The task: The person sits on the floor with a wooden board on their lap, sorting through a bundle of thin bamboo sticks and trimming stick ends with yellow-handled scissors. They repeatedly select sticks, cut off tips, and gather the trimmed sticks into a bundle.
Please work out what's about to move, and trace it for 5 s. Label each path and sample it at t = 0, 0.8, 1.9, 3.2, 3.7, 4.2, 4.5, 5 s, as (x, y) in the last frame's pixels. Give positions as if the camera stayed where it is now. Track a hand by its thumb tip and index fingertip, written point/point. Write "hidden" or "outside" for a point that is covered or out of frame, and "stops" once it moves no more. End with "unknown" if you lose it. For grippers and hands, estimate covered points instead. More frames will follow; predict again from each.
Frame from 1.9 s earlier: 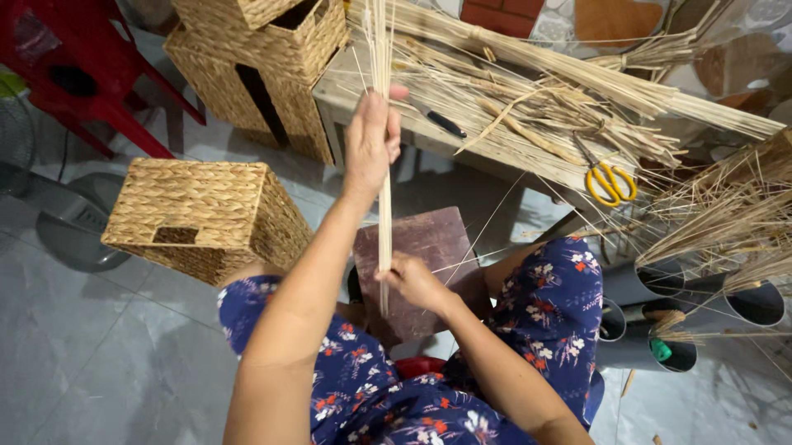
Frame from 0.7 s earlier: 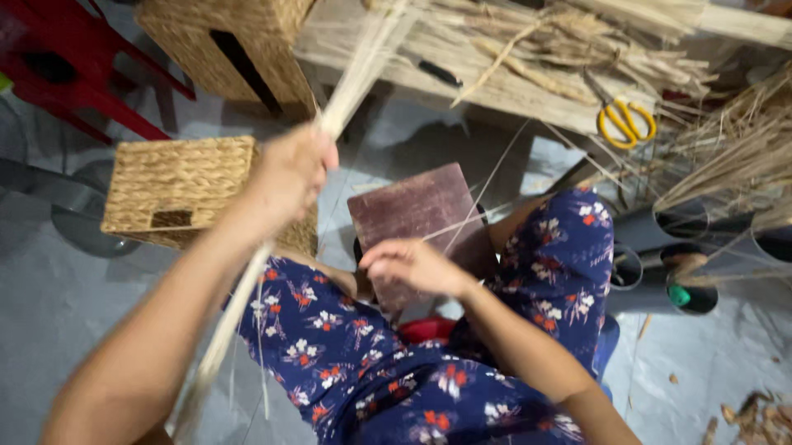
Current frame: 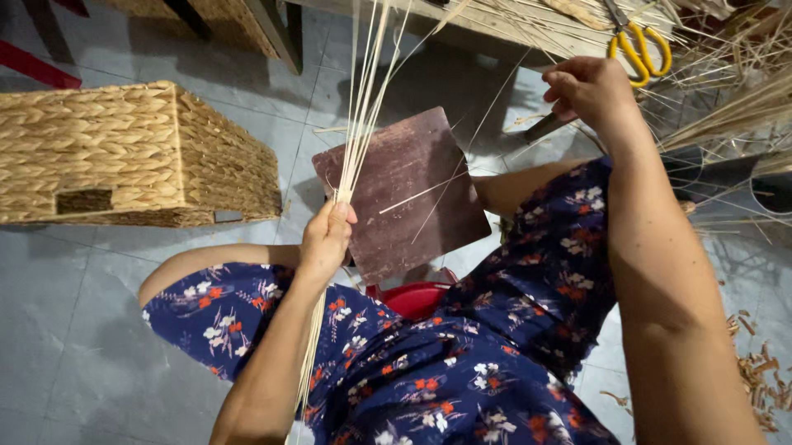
yellow-handled scissors: (632, 43) hidden (663, 97) (422, 242) (420, 243) (416, 247) stops
bundle of long bamboo sticks: (339, 210) (350, 227) (348, 227) (362, 245) (363, 250) (362, 256) (358, 270) (343, 309)
left hand: (341, 206)/(352, 222) (350, 230)/(360, 245) (351, 218)/(363, 236) (372, 220)/(383, 236) (374, 227)/(382, 244) (374, 235)/(385, 246) (378, 237)/(386, 248) (375, 239)/(383, 252)

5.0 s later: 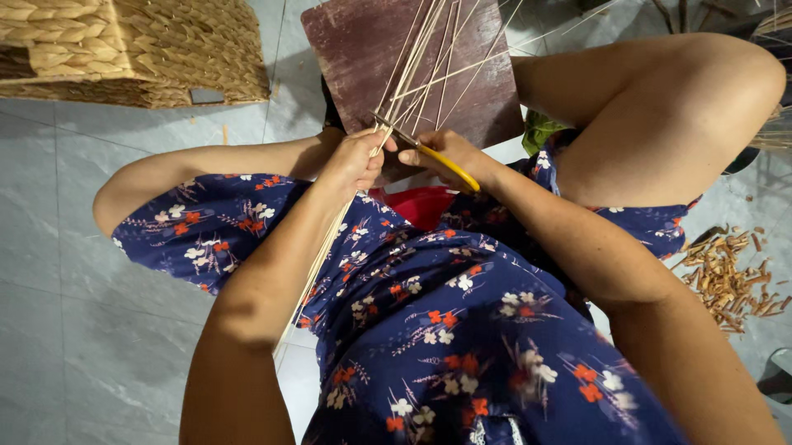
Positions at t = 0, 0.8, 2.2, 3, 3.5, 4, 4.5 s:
yellow-handled scissors: (427, 151) (426, 156) outside stops
bundle of long bamboo sticks: (344, 210) (336, 220) (335, 83) (414, 22) outside outside outside
left hand: (380, 133)/(389, 149) (378, 131)/(386, 147) outside (410, 52)/(429, 78) (379, 6)/(402, 2) (384, 15)/(404, 8) outside
right hand: (401, 156)/(420, 168) (399, 164)/(417, 161) outside outside outside (405, 51)/(409, 40) (436, 24)/(443, 34)

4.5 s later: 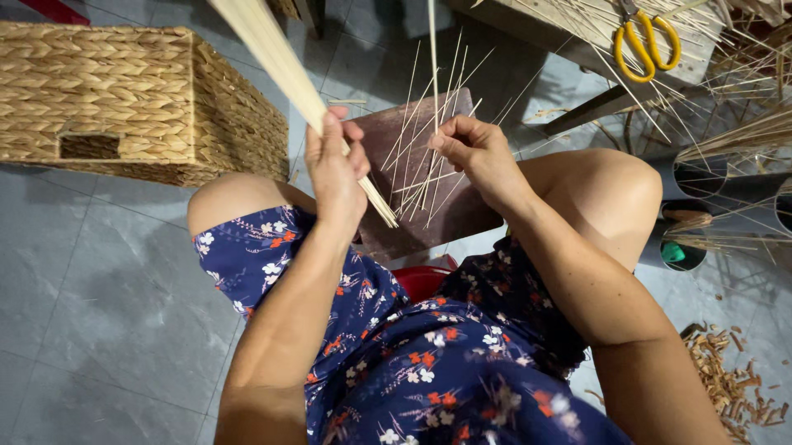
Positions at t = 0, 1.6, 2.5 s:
bundle of long bamboo sticks: (309, 105) (416, 112) hidden
left hand: (330, 116)/(344, 114) (417, 152)/(425, 160) (311, 130)/(320, 124)
right hand: (433, 141)/(437, 147) (424, 129)/(407, 130) unknown

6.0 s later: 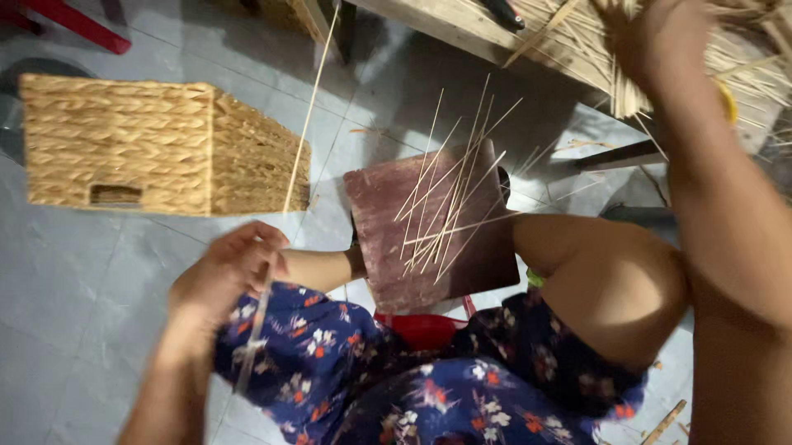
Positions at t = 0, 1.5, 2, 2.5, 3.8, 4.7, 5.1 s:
bundle of long bamboo sticks: (625, 74) (635, 99) stops
bunch of short bamboo offcuts: (448, 192) (448, 192) (448, 192) (448, 192) (461, 180) (418, 201) (447, 210)
left hand: (274, 245)/(283, 248) (364, 308)/(369, 306) (361, 311)/(365, 308) (354, 282)/(357, 282) (469, 223)/(440, 171) (411, 207)/(421, 205) (421, 241)/(439, 241)
right hand: (604, 6)/outside outside outside outside (606, 184)/(612, 174) (530, 185)/(530, 181) (461, 218)/(451, 192)

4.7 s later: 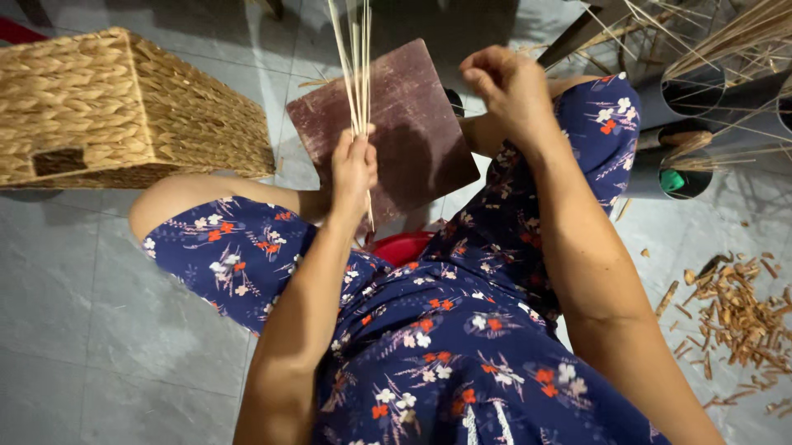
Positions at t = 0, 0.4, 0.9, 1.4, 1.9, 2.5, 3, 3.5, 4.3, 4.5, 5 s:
bunch of short bamboo offcuts: (360, 111) (383, 103) (408, 74) (381, 106) (389, 118) (292, 119) (253, 60) (379, 93) (384, 70) (378, 62) (360, 29)
left hand: (363, 132)/(373, 129) (376, 157)/(395, 157) (392, 141)/(394, 126) (398, 127)/(405, 120) (384, 161)/(399, 163) (304, 159)/(316, 154) (278, 96)/(292, 94) (390, 131)/(403, 134) (395, 130)/(406, 134) (389, 125)/(400, 129) (376, 93)/(383, 96)
right hand: (467, 74)/(466, 70) (401, 114)/(389, 94) (383, 103)/(386, 98) (377, 118)/(380, 111) (417, 40)/(407, 17) outside outside outside outside outside outside

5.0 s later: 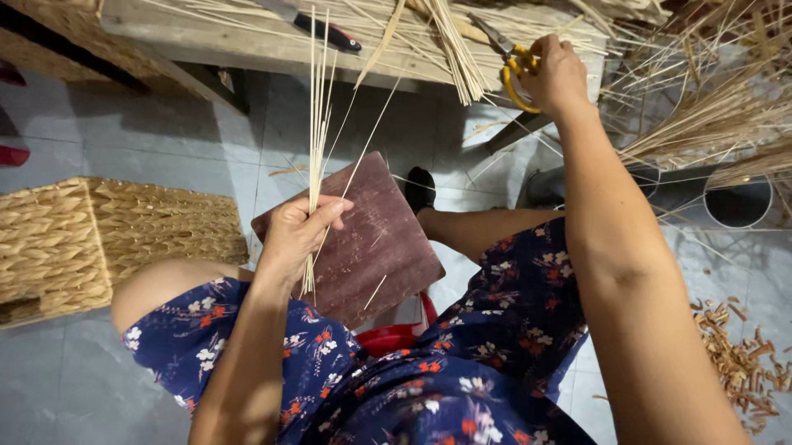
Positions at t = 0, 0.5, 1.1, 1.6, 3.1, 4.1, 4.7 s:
yellow-handled scissors: (514, 59) (547, 141) (485, 176) (548, 74) (493, 135) stops
bunch of short bamboo offcuts: (316, 161) (304, 166) (305, 185) (317, 184) (316, 205) (303, 198) (334, 197)
left hand: (338, 207)/(346, 206) (328, 214)/(337, 211) (322, 238)/(331, 232) (335, 228)/(353, 228) (323, 221)/(351, 222) (310, 209)/(328, 190) (343, 212)/(357, 201)
right hand: (514, 68)/(534, 38) (523, 128)/(537, 80) (477, 144)/(477, 123) (539, 68)/(576, 39) (360, 137)/(361, 154) (501, 93)/(515, 93) (355, 168)/(359, 170)

